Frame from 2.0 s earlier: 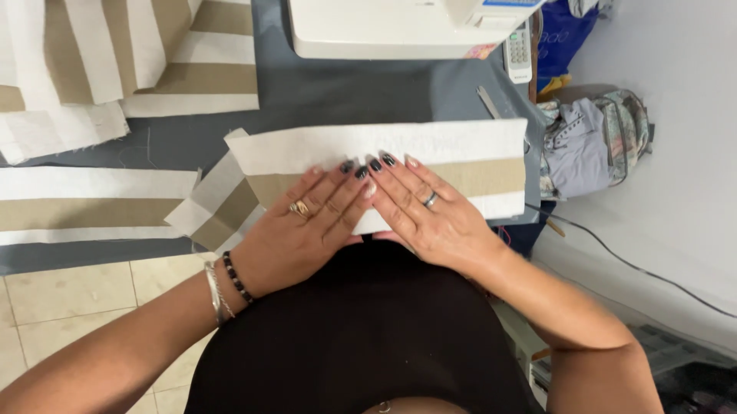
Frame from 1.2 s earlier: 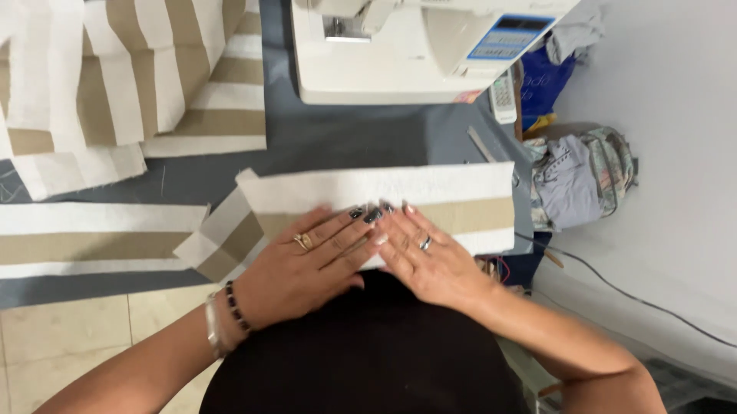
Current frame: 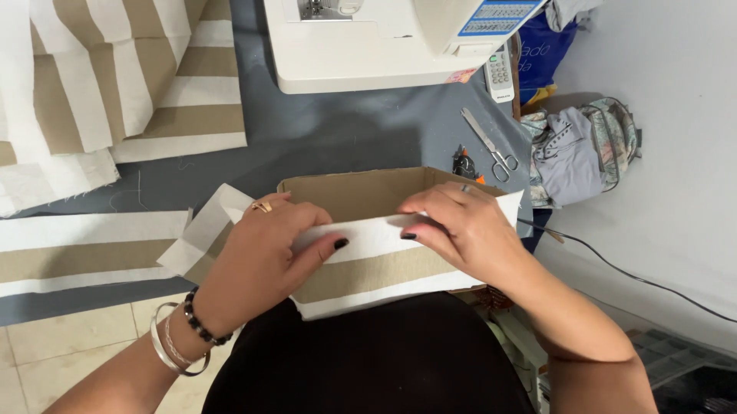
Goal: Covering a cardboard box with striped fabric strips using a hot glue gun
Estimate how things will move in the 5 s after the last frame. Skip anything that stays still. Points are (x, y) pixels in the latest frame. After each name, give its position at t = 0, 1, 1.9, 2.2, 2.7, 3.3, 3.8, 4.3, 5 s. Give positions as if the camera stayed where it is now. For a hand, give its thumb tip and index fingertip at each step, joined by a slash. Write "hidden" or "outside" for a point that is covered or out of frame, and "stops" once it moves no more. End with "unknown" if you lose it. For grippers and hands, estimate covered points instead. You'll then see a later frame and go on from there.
Rayovac cardboard box: (368, 198) (342, 192) (356, 194) hidden hidden hidden hidden hidden (437, 199)
white and beige striped fabric strip: (363, 267) (356, 257) (366, 248) (356, 239) (355, 232) (394, 220) (381, 195) (374, 204) (421, 259)
left hand: (338, 240)/(325, 243) (328, 226)/(325, 214) (373, 299)/(354, 224) (354, 285)/(353, 224) (361, 281)/(351, 221) (400, 301)/(404, 232) (483, 249)/(511, 170) (482, 240)/(507, 171) (403, 219)/(405, 224)
right hand: (407, 229)/(404, 211) (366, 221)/(366, 201) (370, 296)/(365, 236) (370, 283)/(365, 230) (368, 273)/(369, 221) (451, 253)/(514, 191) (479, 245)/(503, 194) (489, 249)/(511, 206) (484, 213)/(473, 198)

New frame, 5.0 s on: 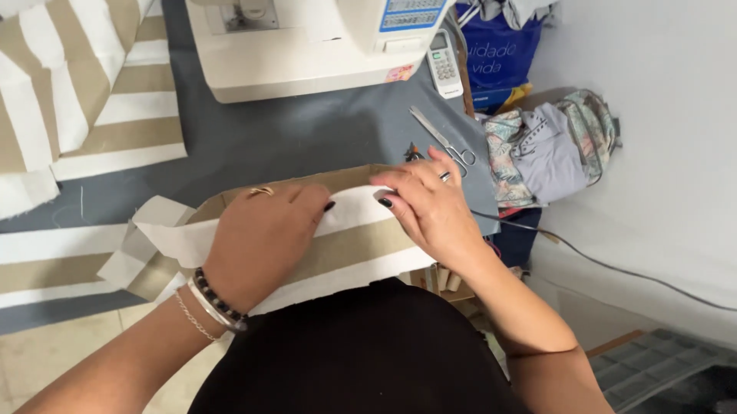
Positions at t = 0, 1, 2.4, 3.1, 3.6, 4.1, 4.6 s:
Rayovac cardboard box: (340, 184) (291, 205) (334, 173) (298, 187) (269, 198) (261, 222) (255, 225)
white and beige striped fabric strip: (328, 247) (341, 262) (311, 232) (298, 235) (276, 261) (263, 293) (255, 295)
left hand: (309, 207)/(311, 212) (349, 213)/(338, 226) (303, 185)/(271, 195) (302, 171)/(264, 191) (243, 215)/(233, 223) (240, 260)/(236, 263) (194, 269)/(200, 268)
right hand: (388, 195)/(377, 181) (401, 196)/(418, 215) (374, 167)/(391, 178) (371, 168)/(408, 185) (321, 206)/(292, 182) (281, 241)/(292, 243) (280, 247)/(313, 253)

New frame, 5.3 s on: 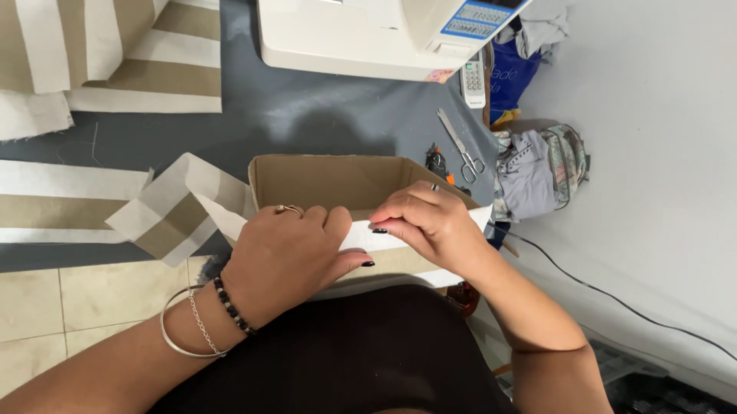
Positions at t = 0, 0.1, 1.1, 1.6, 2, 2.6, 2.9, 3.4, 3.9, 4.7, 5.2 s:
Rayovac cardboard box: (343, 193) (343, 194) (362, 196) (361, 188) (390, 192) (389, 195) (396, 199) (408, 200) (384, 197) (368, 183) (321, 190)
white and beige striped fabric strip: (374, 260) (378, 259) (382, 258) (305, 231) (321, 246) (335, 246) (359, 247) (352, 250) (333, 251) (355, 243) (308, 263)
left hand: (372, 263)/(320, 241) (373, 262)/(319, 242) (375, 263)/(321, 241) (415, 277)/(414, 201) (431, 276)/(403, 241) (435, 284)/(457, 213) (461, 267)/(441, 221) (466, 271)/(431, 249) (463, 266)/(427, 246) (327, 242)/(330, 195) (313, 226)/(300, 221)
right hand: (379, 225)/(373, 217) (379, 223)/(372, 218) (418, 236)/(411, 227) (431, 224)/(452, 231) (459, 245)/(455, 223) (459, 232)/(477, 243) (506, 228)/(490, 215) (483, 230)/(478, 245) (462, 232)/(462, 239) (464, 201)/(459, 198) (334, 217)/(335, 210)

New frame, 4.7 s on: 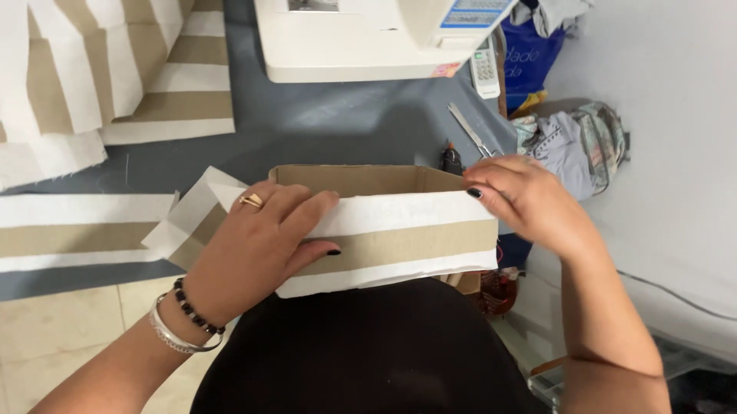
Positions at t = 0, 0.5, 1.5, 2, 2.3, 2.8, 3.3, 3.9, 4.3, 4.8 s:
Rayovac cardboard box: (371, 184) (326, 195) (295, 201) (305, 183) (372, 146) hidden hidden hidden (347, 298) (320, 256)
white and beige striped fabric strip: (363, 244) (318, 266) (297, 271) (306, 254) (341, 241) (359, 253) (343, 264) (274, 290) (665, 197) (466, 199)
black and orange hot glue gun: (451, 160) (451, 160) (451, 160) (451, 160) (451, 160) (451, 160) (451, 160) (451, 160) (464, 168) (481, 178)
left hand: (334, 245)/(332, 199) (321, 230)/(309, 226) (302, 255)/(282, 230) (286, 213)/(277, 208) (328, 188)/(296, 195) (378, 194)/(359, 197) (260, 261)/(250, 188) (173, 306)/(177, 325) (515, 281)/(521, 214) (249, 360)/(226, 198)
right hand: (471, 194)/(467, 191) (338, 221)/(341, 213) (319, 226)/(309, 199) (321, 191)/(330, 198) (480, 122)/(485, 132) (472, 154)/(440, 187) (450, 200)/(446, 153) (352, 351)/(375, 243) (597, 240)/(635, 203) (477, 246)/(461, 227)

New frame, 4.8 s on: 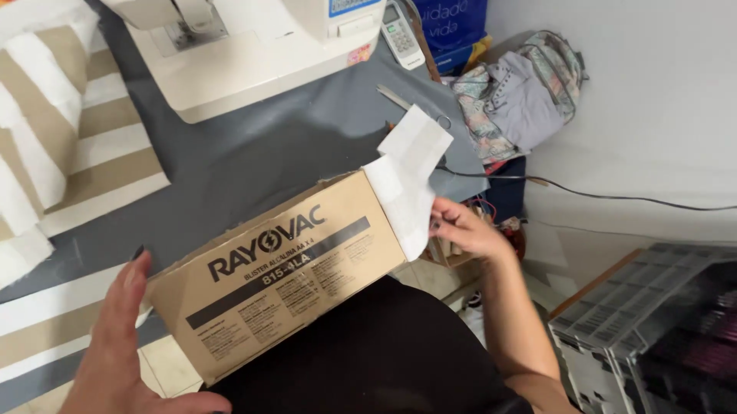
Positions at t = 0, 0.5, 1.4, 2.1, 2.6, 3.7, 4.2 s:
Rayovac cardboard box: (282, 278) (266, 267) (314, 254) (305, 258) (302, 272) (306, 276) (303, 278)
white and beige striped fabric strip: (409, 178) (406, 168) (439, 172) (417, 167) stops
black and orange hot glue gun: (437, 162) (445, 156) (666, 162) (477, 208) (472, 203) (481, 228) (481, 232)
left hand: (217, 406)/(136, 264) (100, 280)/(139, 260) (275, 349)/(182, 252) (190, 286)/(197, 261) (199, 294)/(209, 277) (196, 301)/(201, 278) (196, 307)/(203, 291)
right hand: (432, 221)/(415, 207) (442, 171)/(445, 138) (641, 179)/(651, 158) (479, 226)/(455, 223) (473, 217)/(454, 218) (477, 238)/(465, 244) (477, 244)/(466, 253)

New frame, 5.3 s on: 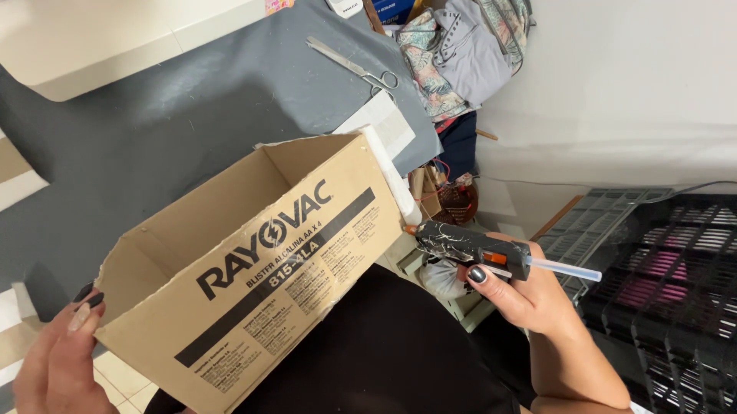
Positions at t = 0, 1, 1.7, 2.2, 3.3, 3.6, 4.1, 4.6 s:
Rayovac cardboard box: (256, 262) (254, 265) (256, 267) (262, 266) (238, 283) (226, 289) stops
white and beige striped fabric strip: (383, 140) (380, 149) (375, 164) (372, 167) (332, 189) (319, 198) (309, 205) (306, 211)
black and orange hot glue gun: (470, 248) (453, 262) (446, 275) (440, 286) (414, 326) (407, 339) (395, 366) (392, 373)
left hand: (87, 328)/(97, 304) (191, 356)/(102, 309) (253, 344)/(109, 316) (263, 349)/(123, 316) (269, 346)/(130, 304) (262, 346)/(130, 304) (257, 348)/(140, 302) (253, 352)/(149, 299)
right hand: (472, 270)/(463, 278) (453, 286)/(446, 294) (446, 302)/(439, 305) (438, 314)/(435, 315) (406, 362)/(415, 348) (397, 379)/(412, 353) (385, 409)/(402, 371) outside/(392, 357)

